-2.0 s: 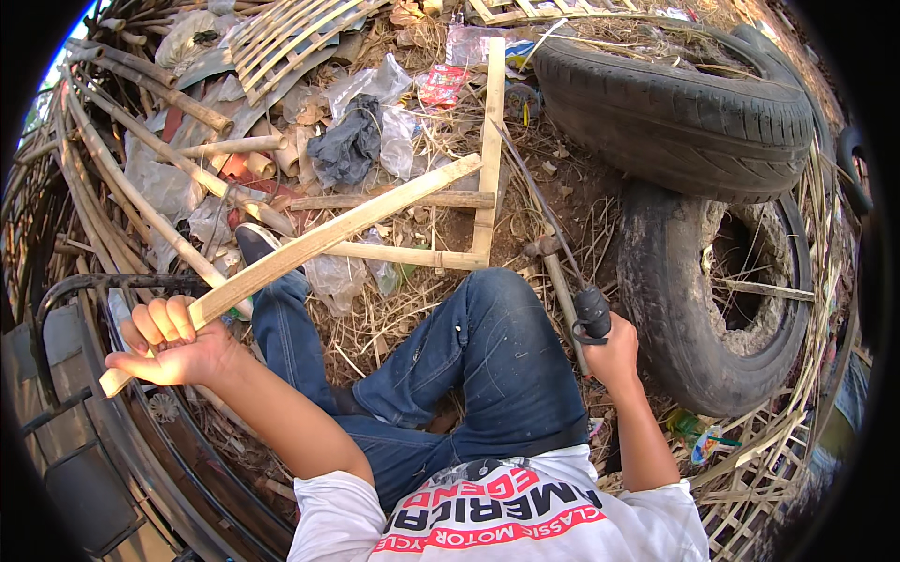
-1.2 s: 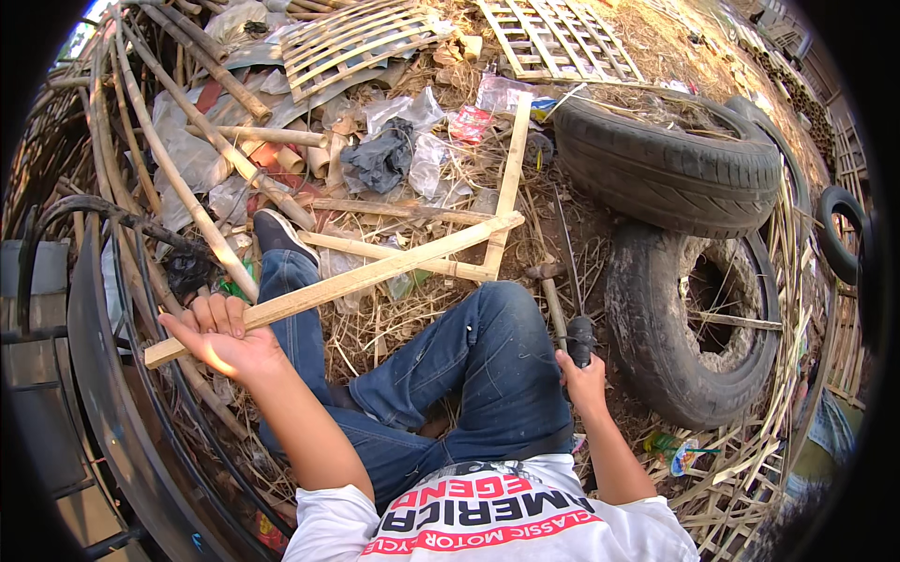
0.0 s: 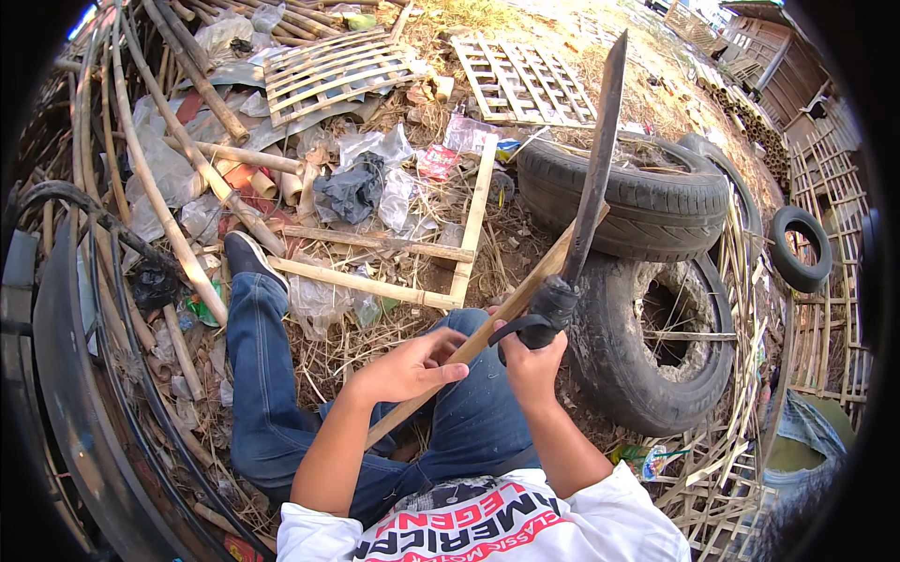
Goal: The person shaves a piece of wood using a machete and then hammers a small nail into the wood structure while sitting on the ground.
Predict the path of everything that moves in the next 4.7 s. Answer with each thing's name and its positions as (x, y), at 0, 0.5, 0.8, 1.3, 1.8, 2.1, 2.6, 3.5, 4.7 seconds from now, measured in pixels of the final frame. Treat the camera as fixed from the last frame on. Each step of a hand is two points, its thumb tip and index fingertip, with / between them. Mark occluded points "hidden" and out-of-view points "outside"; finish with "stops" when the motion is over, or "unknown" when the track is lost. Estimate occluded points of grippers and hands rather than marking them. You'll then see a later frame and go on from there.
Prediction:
flat bamboo slat: (485, 334) (509, 315) (519, 328) (537, 330) (533, 316) (483, 326) (522, 338) (529, 357) (471, 329)
machete with black handle: (592, 194) (483, 225) (495, 269) (478, 284) (503, 294) (624, 161) (482, 273) (487, 278) (635, 306)
left hand: (471, 371)/(459, 343) (479, 373)/(468, 373) (485, 384)/(465, 382) (508, 386)/(486, 384) (512, 382)/(484, 384) (467, 384)/(442, 388) (486, 394)/(480, 405) (486, 392)/(480, 424) (458, 360)/(451, 374)
right hand: (501, 324)/(502, 310) (585, 348)/(595, 323) (620, 335)/(630, 310) (605, 347)/(613, 325) (630, 324)/(635, 302) (679, 261)/(691, 251) (615, 343)/(626, 325) (616, 362)/(626, 339) (660, 393)/(670, 384)

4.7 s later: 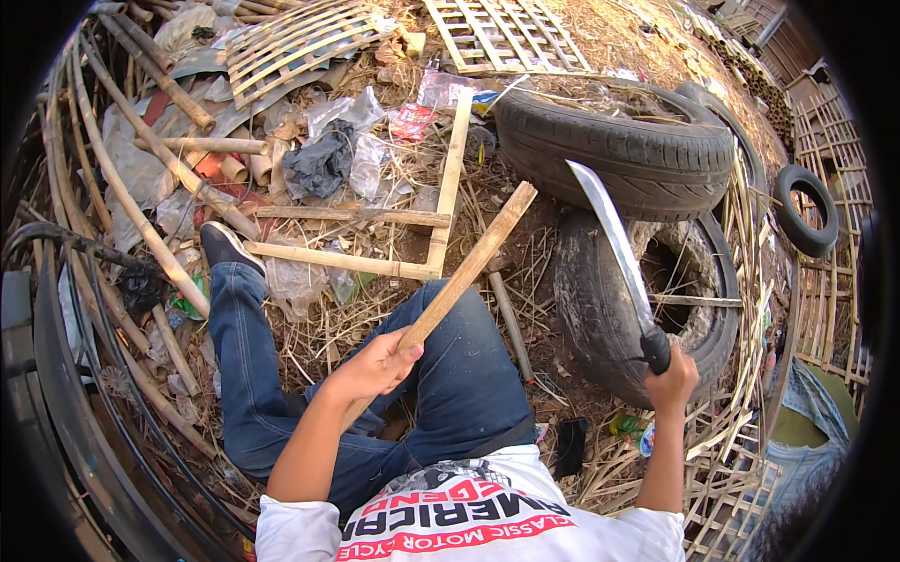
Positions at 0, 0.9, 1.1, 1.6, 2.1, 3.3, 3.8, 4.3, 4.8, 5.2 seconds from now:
flat bamboo slat: (439, 306) (347, 207) (351, 199) (367, 201) (367, 194) (365, 214) (365, 202) stops
machete with black handle: (629, 267) (662, 333) stops
bamboo frame with crosspieces: (442, 221) (442, 221) (442, 221) (442, 221) (442, 221) (432, 269) (431, 246) stops
left hand: (424, 343)/(421, 355) (347, 188)/(324, 203) (350, 179)/(330, 194) (353, 183)/(344, 185) (411, 179)/(403, 193) (425, 299)/(406, 306) (409, 202)/(402, 199) (406, 194)/(398, 205) stops
right hand: (657, 365)/(667, 357) (500, 236)/(497, 231) (476, 222)/(471, 224) (461, 205)/(460, 206) (454, 197)/(458, 197) (442, 229)/(453, 233) (445, 217)/(454, 217) stops

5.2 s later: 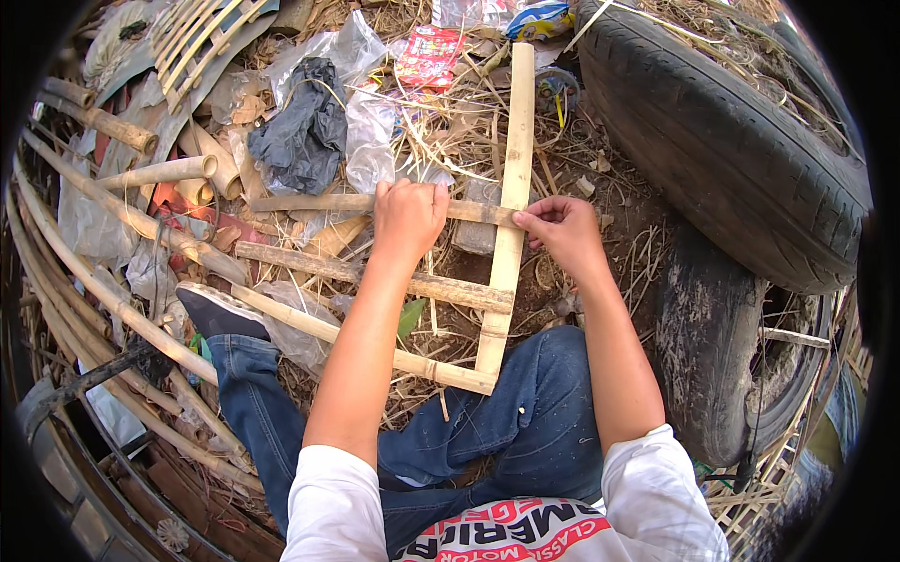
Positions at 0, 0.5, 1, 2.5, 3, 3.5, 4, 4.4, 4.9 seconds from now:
left hand: (445, 184)/(430, 207) (462, 182)/(442, 206) (460, 182)/(440, 207) (283, 428)/(265, 414) (304, 431)/(285, 419) (425, 366)/(405, 348) (474, 256)/(470, 222) (358, 240)/(343, 214) (493, 221)/(491, 200)
right hand: (516, 214)/(524, 217) (515, 213)/(525, 214) (536, 202)/(534, 210) (628, 394)/(630, 381) (629, 398)/(634, 393) (624, 334)/(628, 318) (535, 210)/(541, 183) (537, 204)/(540, 190) (529, 210)/(530, 199)

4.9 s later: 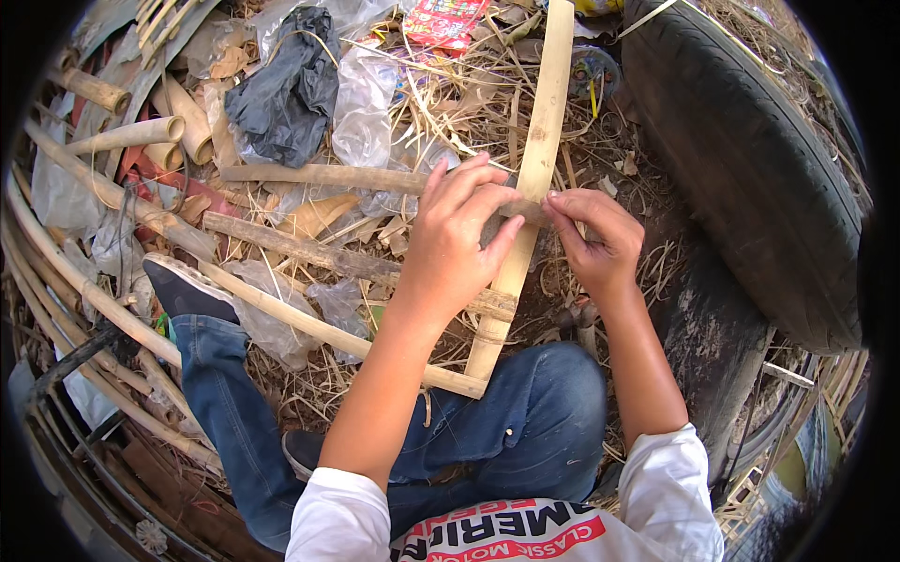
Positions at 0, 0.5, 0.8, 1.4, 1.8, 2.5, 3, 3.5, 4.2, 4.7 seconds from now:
flat bamboo slat: (387, 180) (384, 179) (380, 177) (376, 175) (377, 176) (372, 173) (373, 170) (373, 170) (368, 168) (365, 165)
hammer with pale handle: (585, 334) (585, 334) (585, 334) (585, 334) (585, 334) (585, 334) (585, 334) (585, 334) (624, 344) (615, 287)
small metal nail: (544, 201) (532, 203) (528, 199) (527, 199) (527, 198) (523, 196) (527, 190) hidden hidden hidden
left hand: (508, 219)/(509, 194) (531, 226)/(521, 202) (527, 221)/(513, 201) (527, 216)/(518, 203) (528, 208)/(519, 200) (529, 203)/(518, 195) (536, 203)/(518, 198) (538, 202)/(512, 197) (542, 201)/(520, 197) (542, 201)/(532, 185)
right hand: (551, 210)/(555, 200) (543, 212)/(545, 206) (540, 208)/(543, 202) (542, 209)/(539, 199) (546, 214)/(535, 199) (552, 219)/(528, 200) (567, 212)/(545, 182) (598, 384)/(604, 371) (622, 375)/(615, 391) (627, 323)/(608, 362)

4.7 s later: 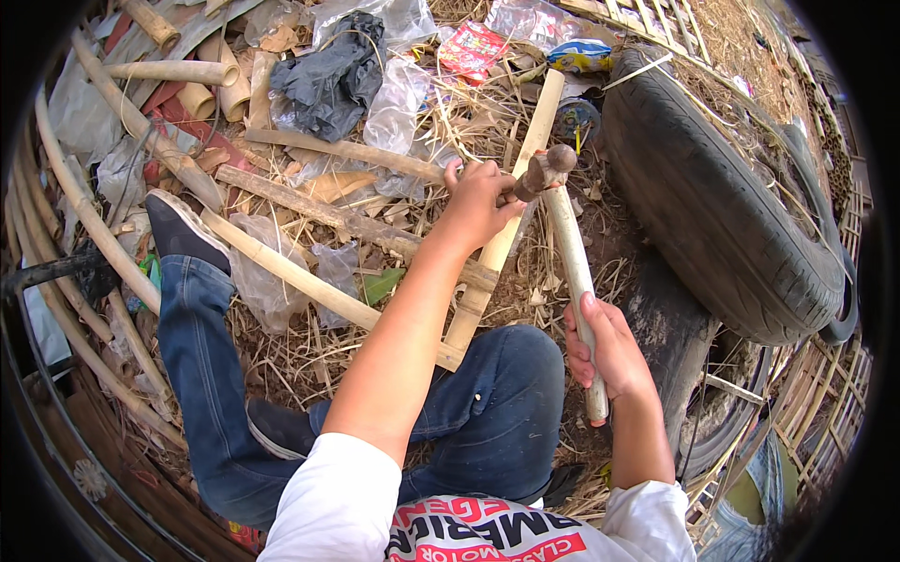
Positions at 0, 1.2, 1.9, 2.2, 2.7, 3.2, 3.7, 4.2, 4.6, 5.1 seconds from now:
hammer with pale handle: (577, 267) (583, 267) (579, 268) (585, 267) (580, 268) (587, 303) (582, 285) (578, 273) (574, 264) (570, 264)
left hand: (521, 208)/(515, 194) (522, 208)/(517, 196) (527, 205)/(514, 199) (527, 208)/(515, 201) (528, 208)/(516, 199) (530, 216)/(513, 187) (530, 241)/(519, 173) (528, 242)/(513, 176) (524, 242)/(506, 185) (526, 244)/(511, 185)
right hand: (586, 289)/(570, 328) (588, 294)/(579, 329) (586, 295)/(579, 329) (589, 294)/(579, 326) (585, 298)/(578, 331) (587, 325)/(576, 352) (586, 315)/(576, 347) (586, 297)/(574, 331) (583, 285)/(573, 320) (579, 281)/(571, 318)

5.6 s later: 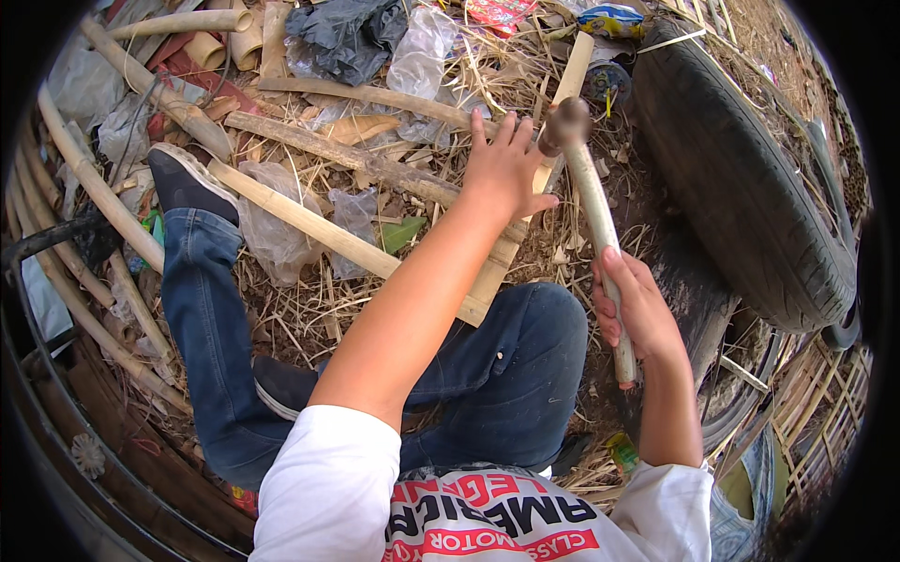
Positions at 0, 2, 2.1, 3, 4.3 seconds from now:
hammer with pale handle: (599, 225) (614, 207) (613, 209) (611, 218) (608, 217)
left hand: (551, 196)/(540, 133) (549, 192)/(539, 131) (549, 192)/(539, 131) (549, 192)/(543, 132) (556, 206)/(530, 114)
right hand: (610, 240)/(600, 276) (626, 228)/(609, 265) (624, 227)/(608, 266) (621, 232)/(609, 267) (619, 236)/(601, 277)

